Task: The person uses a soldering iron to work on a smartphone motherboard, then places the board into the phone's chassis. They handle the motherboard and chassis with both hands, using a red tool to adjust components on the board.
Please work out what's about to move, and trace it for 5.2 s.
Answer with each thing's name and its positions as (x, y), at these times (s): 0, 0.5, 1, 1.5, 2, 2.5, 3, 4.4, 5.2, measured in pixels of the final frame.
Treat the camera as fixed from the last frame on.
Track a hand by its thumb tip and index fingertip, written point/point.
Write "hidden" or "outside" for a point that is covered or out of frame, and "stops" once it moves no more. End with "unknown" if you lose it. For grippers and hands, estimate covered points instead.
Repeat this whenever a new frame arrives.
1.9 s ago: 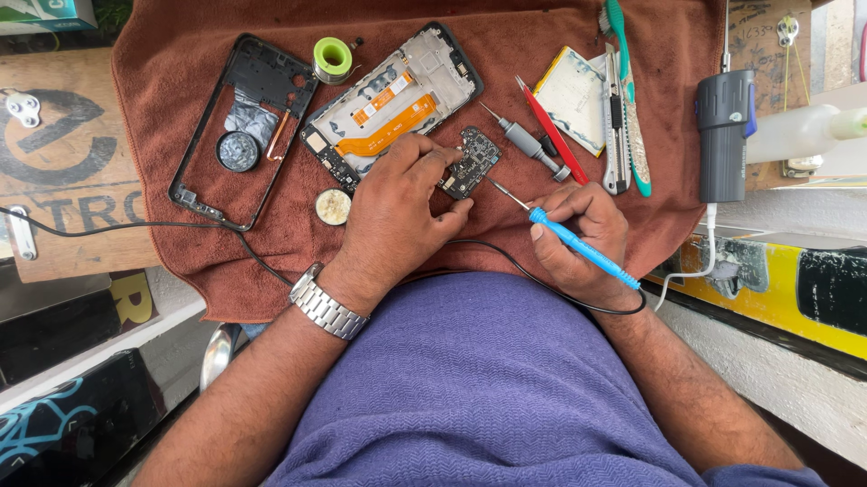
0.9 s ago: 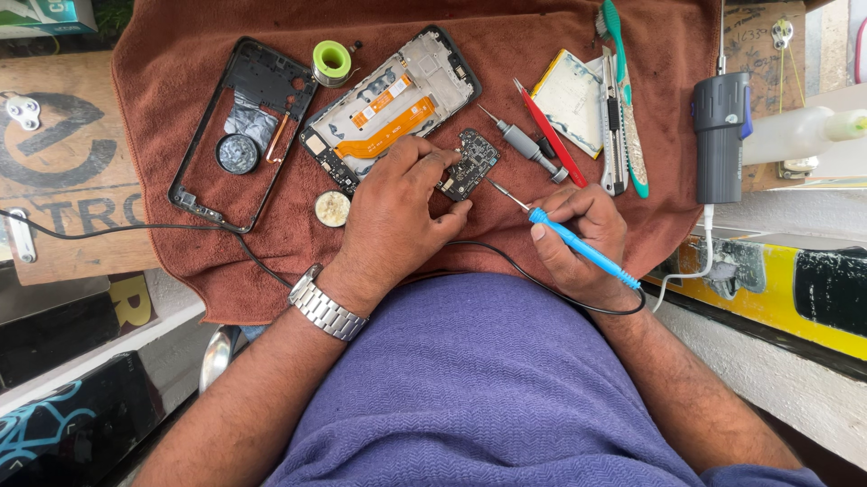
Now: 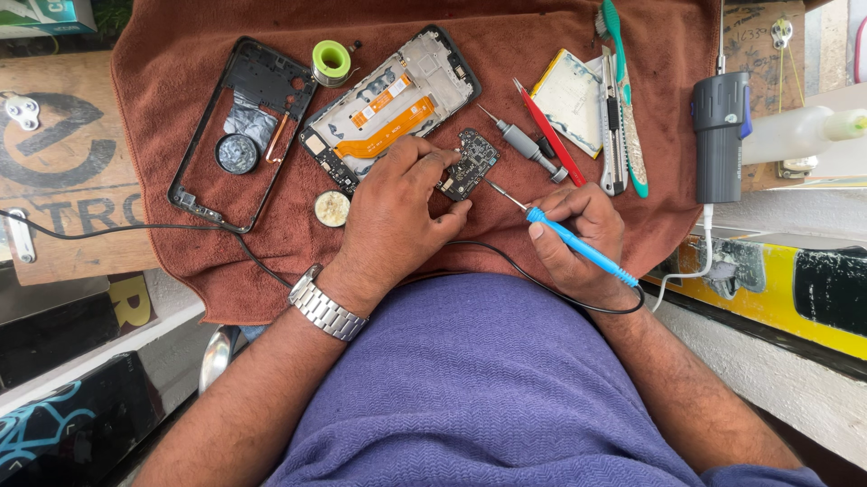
blue soldering iron: (565, 237) (571, 233) (621, 190) outside (612, 184) (586, 218) (599, 205) (575, 222) (575, 223)
right hand: (533, 221)/(553, 214) (541, 218)/(558, 214) (573, 192)/(613, 164) (625, 4)/outside (592, 174)/(602, 145) (557, 211)/(573, 201) (573, 199)/(585, 187) (543, 215)/(559, 206) (544, 213)/(560, 208)

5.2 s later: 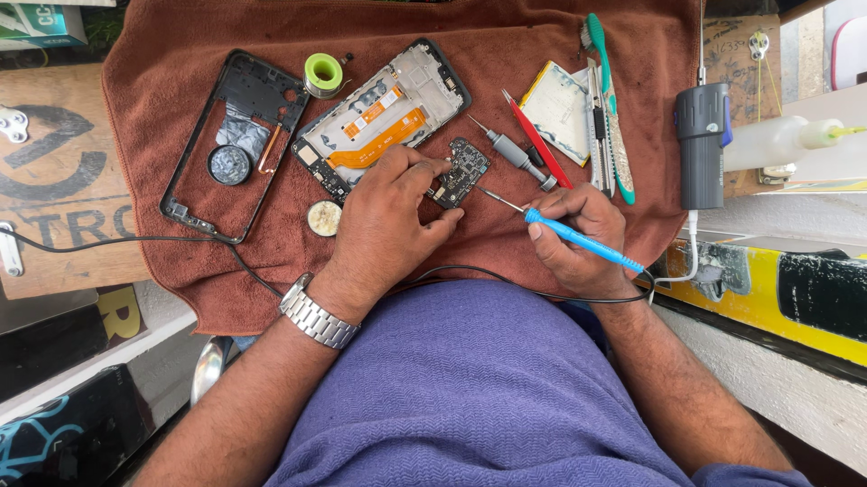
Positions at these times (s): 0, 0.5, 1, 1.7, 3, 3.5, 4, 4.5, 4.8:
blue soldering iron: (564, 233) (564, 231) (562, 231) (561, 232) (561, 233) (561, 231) (561, 230) (561, 229) (586, 231)
right hand: (533, 223)/(548, 218) (535, 222)/(550, 216) (533, 222)/(548, 216) (531, 222)/(546, 219) (531, 221)/(547, 217) (533, 222)/(546, 217) (532, 220)/(547, 217) (534, 219)/(547, 214) (562, 217)/(577, 204)

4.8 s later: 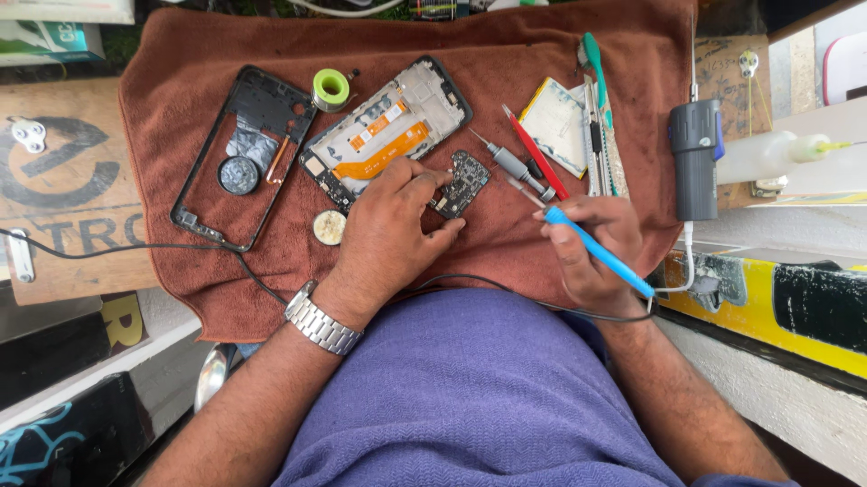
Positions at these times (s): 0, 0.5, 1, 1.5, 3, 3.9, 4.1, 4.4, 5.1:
blue soldering iron: (583, 239) (809, 35) (701, 90) (662, 213) (570, 232) (569, 230) (567, 231) (567, 235) (561, 241)
right hand: (559, 227)/(574, 214) (710, 51)/outside (635, 110)/(690, 78) (670, 224)/(665, 211) (542, 227)/(558, 218) (541, 227)/(556, 216) (541, 227)/(554, 217) (539, 229)/(553, 221) (535, 237)/(547, 226)

